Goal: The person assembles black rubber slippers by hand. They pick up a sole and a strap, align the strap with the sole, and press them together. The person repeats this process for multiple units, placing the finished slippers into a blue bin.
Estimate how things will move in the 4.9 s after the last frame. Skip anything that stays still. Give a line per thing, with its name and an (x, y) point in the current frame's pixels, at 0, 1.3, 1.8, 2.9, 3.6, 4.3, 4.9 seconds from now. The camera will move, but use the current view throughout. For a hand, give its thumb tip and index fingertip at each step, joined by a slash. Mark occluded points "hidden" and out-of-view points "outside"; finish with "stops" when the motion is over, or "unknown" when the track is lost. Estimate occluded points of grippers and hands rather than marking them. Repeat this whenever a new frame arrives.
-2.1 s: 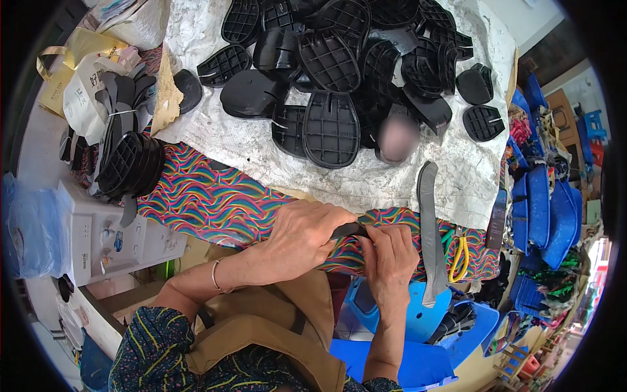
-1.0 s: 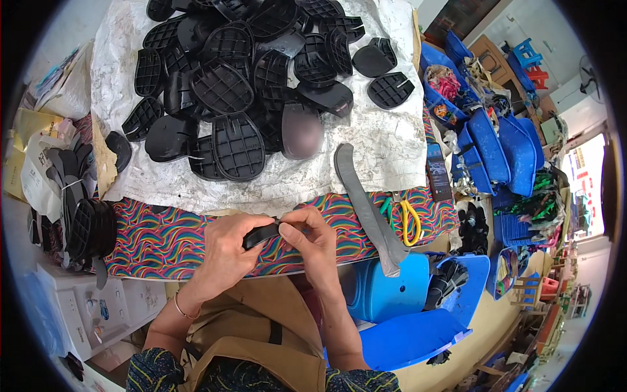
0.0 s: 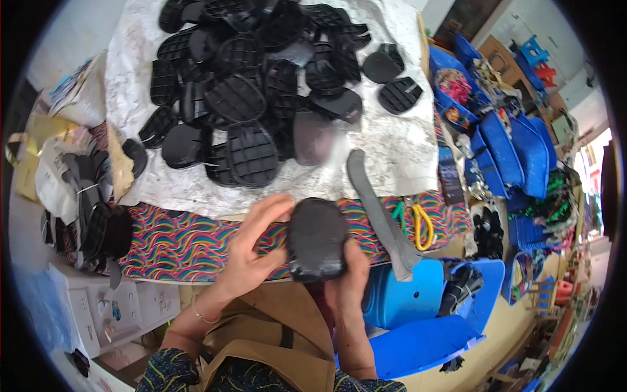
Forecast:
black heel piece wrapped with a strip: (316, 239) (309, 251) (297, 262) (275, 250) (271, 240) (270, 232) (258, 227)
left hand: (293, 247)/(291, 205) (287, 225)/(295, 228) (284, 241)/(289, 234) (264, 242)/(288, 213) (249, 210)/(284, 203) (239, 206)/(263, 195) (213, 197)/(245, 187)
right hand: (348, 243)/(334, 230) (345, 246)/(331, 246) (322, 246)/(317, 252) (315, 227)/(298, 239) (305, 243)/(293, 234) (267, 251)/(295, 214) (271, 242)/(284, 204)

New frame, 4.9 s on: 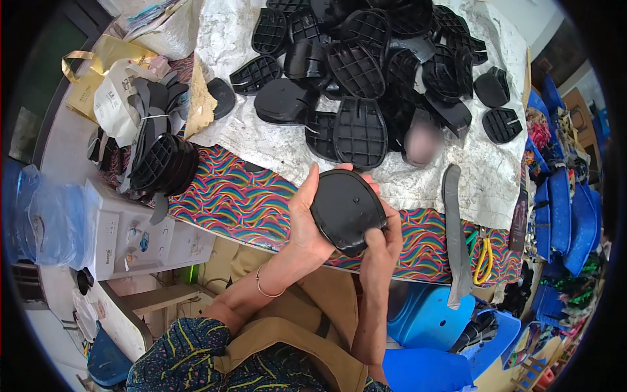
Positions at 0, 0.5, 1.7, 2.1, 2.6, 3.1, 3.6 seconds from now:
black heel piece wrapped with a strip: (348, 211) (315, 192) (162, 148) (164, 146) (164, 145) (171, 146) (164, 166)
left hand: (311, 165)/(349, 165) (299, 152)/(332, 150) (171, 166)/(159, 112) (167, 170)/(164, 128) (169, 168)/(163, 130) (177, 170)/(166, 127) (170, 187)/(144, 148)
right hand: (356, 230)/(377, 195) (381, 222)/(381, 199) (235, 203)/(236, 191) (184, 162)/(190, 139) (185, 165)/(190, 141) (192, 169)/(195, 142) (166, 186)/(183, 155)

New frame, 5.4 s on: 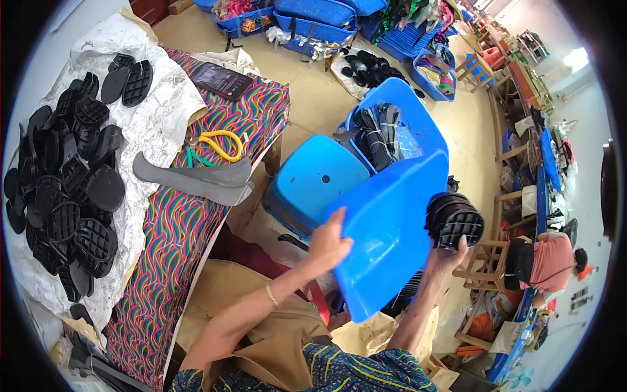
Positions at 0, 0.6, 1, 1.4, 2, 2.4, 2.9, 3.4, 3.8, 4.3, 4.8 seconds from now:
black heel piece wrapped with a strip: (460, 230) (436, 207) (397, 182) (360, 172) hidden hidden hidden hidden hidden hidden hidden
stack of black heel pieces: (455, 221) (427, 203) (394, 182) (359, 174) (334, 160) (315, 164) (305, 192) (300, 208) (307, 203) (326, 132) (324, 134)
large blue plastic bin: (390, 235) (330, 197) (325, 196) (329, 198) (329, 196) (329, 197) (355, 196) (337, 184) (334, 179) (335, 178) (328, 178)
left hand: (345, 237)/(342, 206) (257, 260)/(258, 240) (255, 265)/(256, 243) (259, 267)/(262, 250) (261, 271)/(263, 253) (264, 234)/(258, 221) (329, 292)/(334, 286) (268, 238)/(268, 225) (285, 267)/(281, 250) (288, 273)/(284, 258) (291, 269)/(286, 254)
right hand: (466, 239)/(464, 220) (441, 214)/(438, 195) (407, 183)/(410, 166) (367, 172)/(388, 156) (331, 155)/(362, 135) (307, 164)/(333, 134) (313, 210)/(301, 166) (311, 227)/(295, 181) (314, 219)/(313, 170) (330, 141)/(332, 102) (314, 148)/(316, 102)

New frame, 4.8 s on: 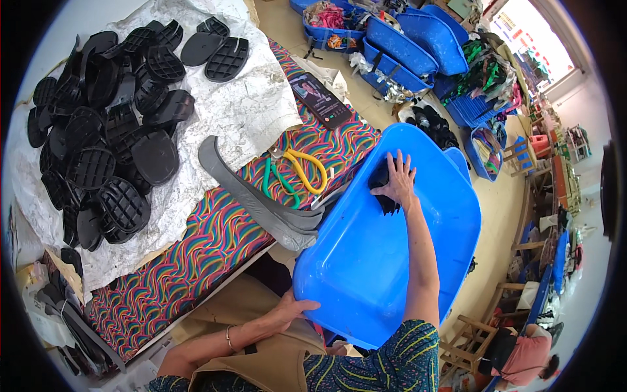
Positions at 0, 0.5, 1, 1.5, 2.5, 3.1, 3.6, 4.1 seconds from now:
large blue plastic bin: (389, 238) (387, 239) (386, 239) (384, 241) (375, 246) stops
curved gray strip: (255, 197) (255, 197) (255, 197) (255, 197) (262, 174) (244, 191) (229, 201) (207, 227)
left hand: (319, 304)/(314, 287) (320, 301)/(313, 276) (320, 302)/(313, 277) (313, 303)/(303, 270) (245, 251)/(249, 233) (244, 238)/(246, 217) (232, 239)/(233, 222) (259, 251)/(260, 218)
right hand: (372, 195)/(390, 153) (389, 203)/(396, 161) (382, 203)/(397, 157) (385, 188)/(404, 161) (267, 179)/(269, 177) (259, 203)/(260, 186) (276, 249)/(275, 239) (283, 245)/(281, 235)

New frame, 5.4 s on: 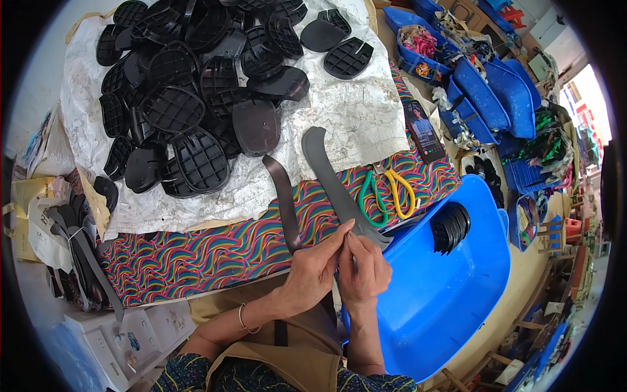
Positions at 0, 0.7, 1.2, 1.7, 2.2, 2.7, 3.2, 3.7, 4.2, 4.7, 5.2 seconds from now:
curved gray strip: (289, 220) (284, 221) (280, 221) (270, 227) (271, 227) (272, 228) (264, 221) (49, 188) (259, 282) (280, 280) (293, 279)
clear plastic backing film: hidden hidden hidden hidden hidden hidden (276, 270) (300, 307) hidden hidden hidden
left hand: (338, 250)/(349, 224) (334, 251)/(354, 217) (333, 254)/(355, 219) (334, 253)/(354, 216) (334, 255)/(355, 219) (342, 243)/(353, 230) (241, 169)/(262, 179) (30, 170)/(31, 157) (343, 372)/(350, 368) (332, 350)/(331, 341) (362, 356)/(342, 349)
right hand: (347, 241)/(351, 236) (349, 244)/(352, 239) (352, 248)/(354, 240) (352, 245)/(351, 241) (352, 245)/(353, 245) (348, 245)/(352, 244) (292, 311)/(294, 311) (326, 325)/(327, 317) (248, 246)/(221, 250) (266, 256)/(258, 254) (296, 286)/(291, 270)

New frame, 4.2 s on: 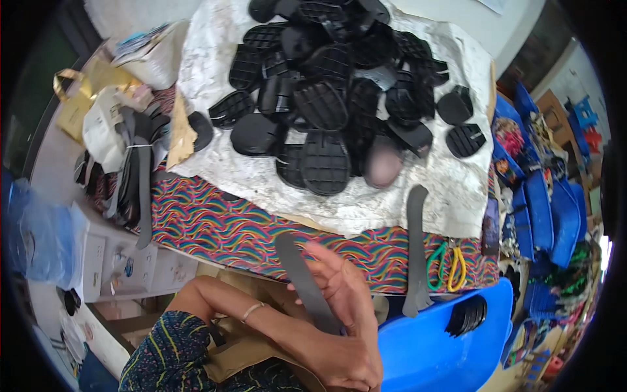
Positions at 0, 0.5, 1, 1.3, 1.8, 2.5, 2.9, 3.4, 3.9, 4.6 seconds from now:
curved gray strip: (309, 289) (314, 294) (329, 297) (327, 309) (394, 284) (368, 278) (357, 255) (337, 231) (320, 241) (320, 251)
black heel piece with grid ribs: (325, 163) (325, 163) (325, 163) (325, 163) (325, 163) (325, 160) (320, 159) (318, 158) (317, 160) (316, 173)
smooth black heel piece: (257, 135) (257, 135) (257, 135) (257, 135) (257, 135) (257, 135) (257, 135) (257, 135) (257, 135) (296, 128)
left hand: outside/(365, 391) (342, 373)/(347, 366) (390, 383)/(372, 373) outside (337, 193)/(330, 168) (339, 196)/(325, 155) (336, 193)/(324, 163) (329, 192)/(323, 162) (314, 188)/(317, 168) (273, 102)/(295, 115)
right hand: (344, 259)/(308, 250) (341, 272)/(331, 267) (346, 307)/(346, 292) (319, 298)/(303, 291) (404, 270)/(398, 260) (370, 269)/(361, 262) (364, 236)/(352, 227) (353, 198)/(346, 186) (325, 213)/(333, 189) (326, 220)/(339, 199)

